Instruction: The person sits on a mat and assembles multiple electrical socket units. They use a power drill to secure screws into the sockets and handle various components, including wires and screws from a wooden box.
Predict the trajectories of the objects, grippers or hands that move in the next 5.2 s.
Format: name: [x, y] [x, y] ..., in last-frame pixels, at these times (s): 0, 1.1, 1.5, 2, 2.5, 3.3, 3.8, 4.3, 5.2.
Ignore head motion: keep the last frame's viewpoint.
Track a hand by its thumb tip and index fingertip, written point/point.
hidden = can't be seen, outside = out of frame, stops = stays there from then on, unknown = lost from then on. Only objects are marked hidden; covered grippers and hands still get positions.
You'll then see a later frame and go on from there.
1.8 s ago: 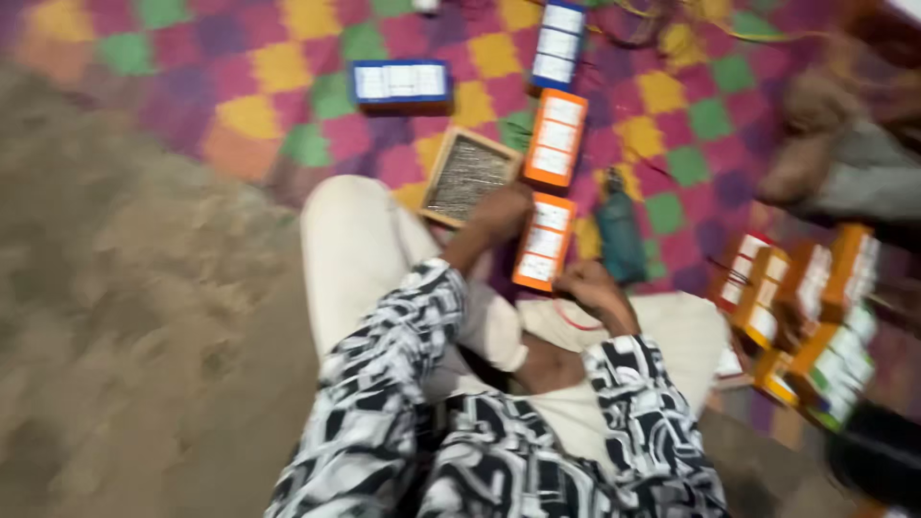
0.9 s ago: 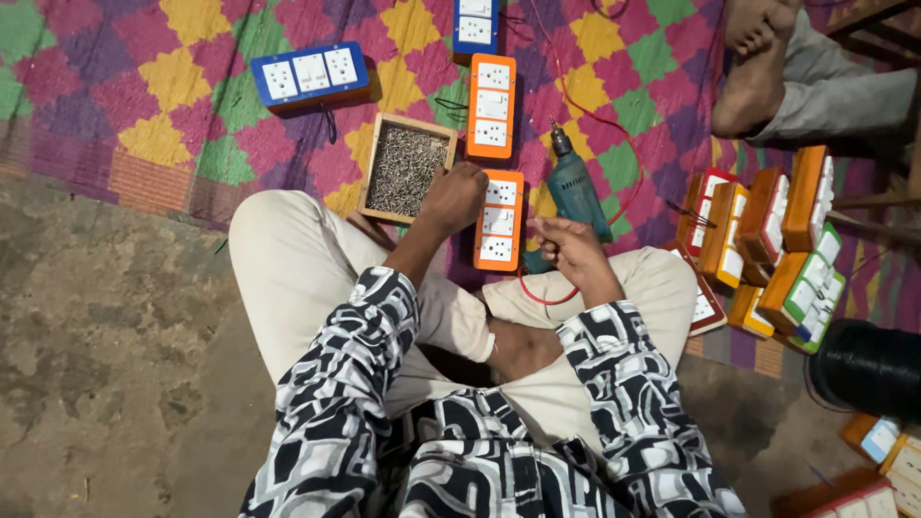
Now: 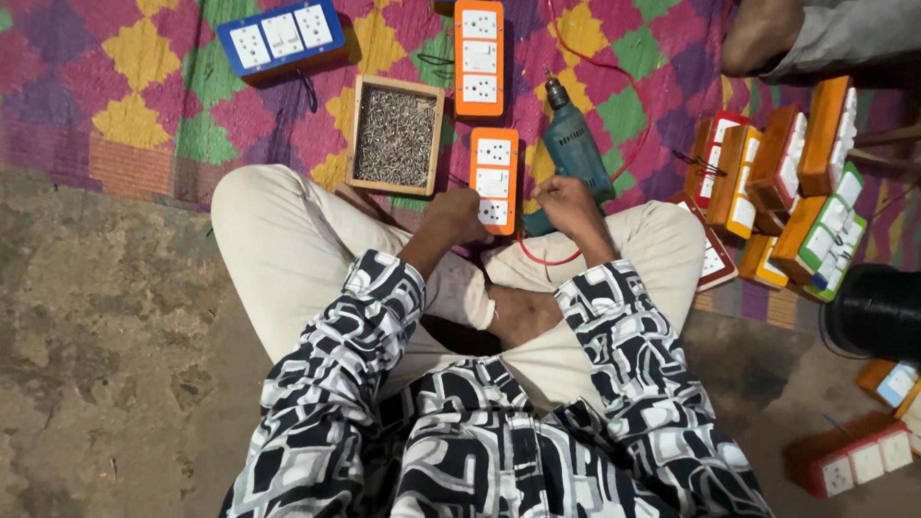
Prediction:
orange socket box: [494, 181] [488, 165] [476, 136] [448, 131] [439, 148] [406, 100] [408, 98] [418, 102] [410, 82]
left hand: [488, 241]/[469, 210] [476, 228]/[460, 193] [467, 201]/[449, 170] [441, 197]/[421, 165] [430, 212]/[408, 177] [401, 171]/[380, 139] [402, 169]/[382, 139] [412, 173]/[392, 144] [427, 117]/[433, 101]
right hand: [529, 189]/[532, 195] [505, 224]/[507, 208] [497, 189]/[499, 187] [465, 164]/[462, 160] [456, 185]/[462, 185] [417, 138]/[429, 139] [425, 132]/[432, 133] [432, 145]/[440, 135] [423, 92]/[420, 87]

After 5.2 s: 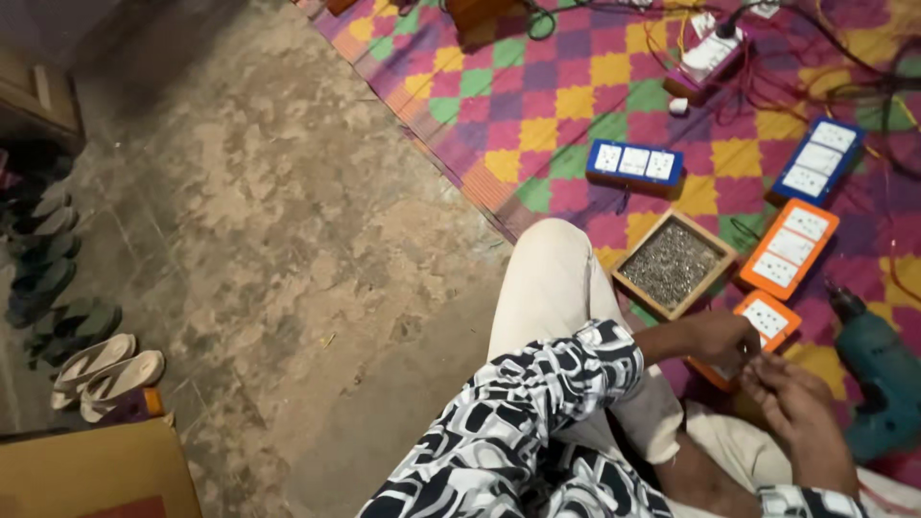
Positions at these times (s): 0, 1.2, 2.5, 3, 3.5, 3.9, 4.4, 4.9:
orange socket box: [748, 334] [692, 372] [682, 371] [679, 362] [678, 363] [688, 365] [687, 371] [688, 378]
left hand: [749, 370]/[760, 360] [660, 366]/[657, 360] [645, 376]/[643, 367] [639, 370]/[633, 369] [649, 371]/[629, 369] [655, 378]/[650, 369] [648, 379]/[654, 373] [641, 386]/[645, 378]
right hand: [754, 347]/[751, 339] [734, 381]/[720, 379] [735, 368]/[724, 376] [727, 355]/[717, 363] [723, 362]/[715, 370] [729, 364]/[724, 375] [730, 364]/[726, 377] [732, 380]/[733, 373]

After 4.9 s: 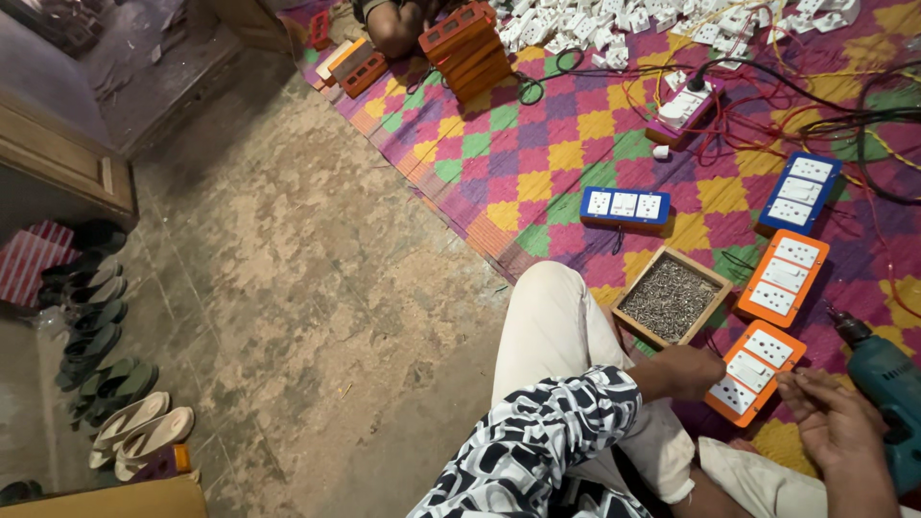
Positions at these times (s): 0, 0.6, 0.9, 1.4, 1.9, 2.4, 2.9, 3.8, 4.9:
orange socket box: [753, 373] [762, 390] [767, 393] [775, 410] [789, 422] [789, 422] [779, 401] outside outside
left hand: [703, 386]/[706, 379] [732, 403]/[724, 398] [725, 415]/[732, 413] [721, 413]/[723, 404] [726, 360]/[709, 349] [758, 403]/[739, 383] [777, 462]/[754, 376] [863, 324]/[909, 252] outside
right hand: [802, 370]/[802, 362] [803, 385]/[796, 385] [801, 389]/[795, 389] [824, 417]/[821, 405] [829, 428]/[825, 425] [864, 441]/[855, 430] [902, 425]/[897, 418] outside [858, 450]/[851, 448]

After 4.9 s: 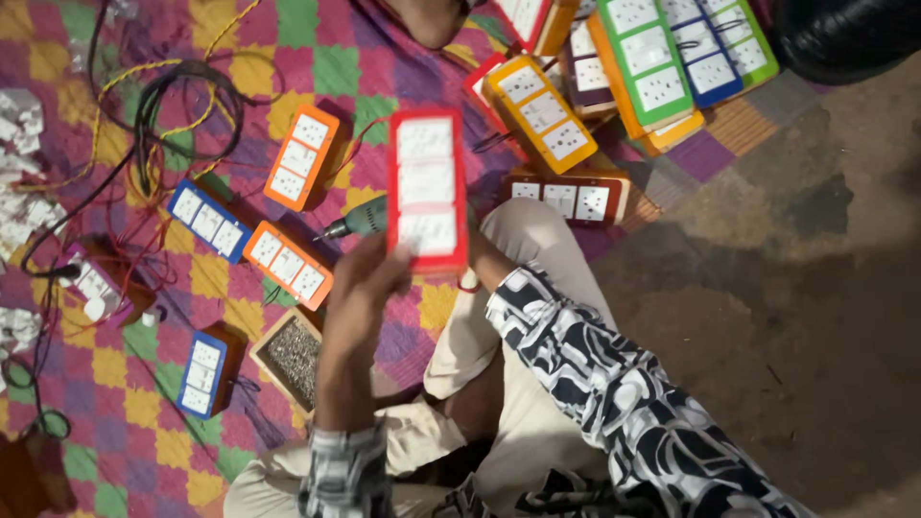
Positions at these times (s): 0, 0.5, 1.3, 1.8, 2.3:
red socket box: [427, 187] [407, 325] [415, 298] [410, 287] [411, 288]
left hand: [406, 253]/[414, 253] [396, 352]/[389, 337] [402, 303]/[402, 285] [434, 305]/[401, 276] [438, 306]/[401, 283]
right hand: [412, 234]/[412, 236] [417, 217]/[419, 215] [417, 240]/[419, 236] [406, 238]/[406, 236] [407, 240]/[407, 237]

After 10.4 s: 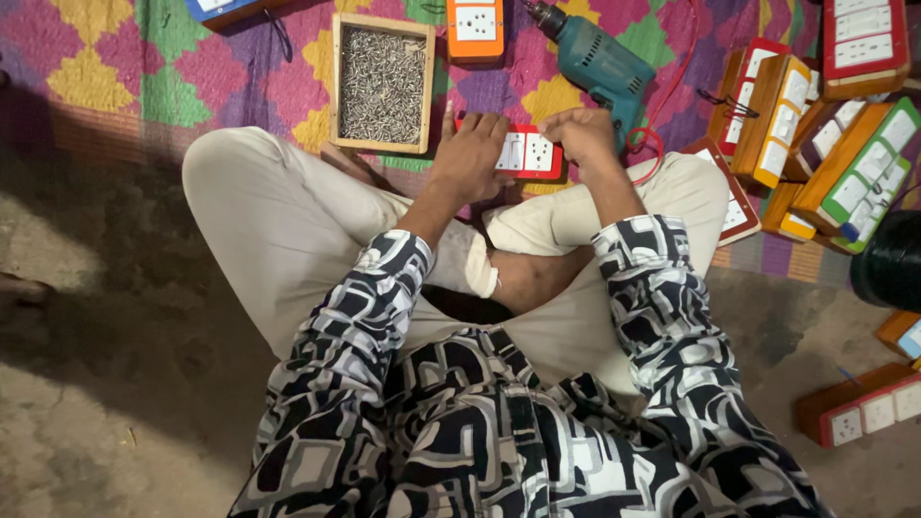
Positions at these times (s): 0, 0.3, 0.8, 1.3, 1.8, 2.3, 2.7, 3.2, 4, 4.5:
red socket box: [509, 151] [513, 154] [506, 152] [503, 154] [504, 153] [497, 152] [496, 155] [499, 157] [510, 154] [511, 130]
left hand: [504, 183]/[504, 120] [510, 180]/[506, 125] [505, 184]/[497, 120] [502, 185]/[496, 123] [504, 186]/[499, 128] [622, 289]/[629, 279] [550, 266]/[553, 258] [574, 261]/[574, 251] [474, 169]/[489, 123] [484, 157]/[482, 103]
right hand: [540, 129]/[540, 124] [545, 121]/[547, 134] [529, 118]/[548, 121] [533, 139]/[540, 125] [532, 134]/[541, 117] [531, 137]/[537, 115] [533, 136]/[535, 118] [530, 135]/[537, 115] [597, 147]/[585, 132] [575, 132]/[574, 132]

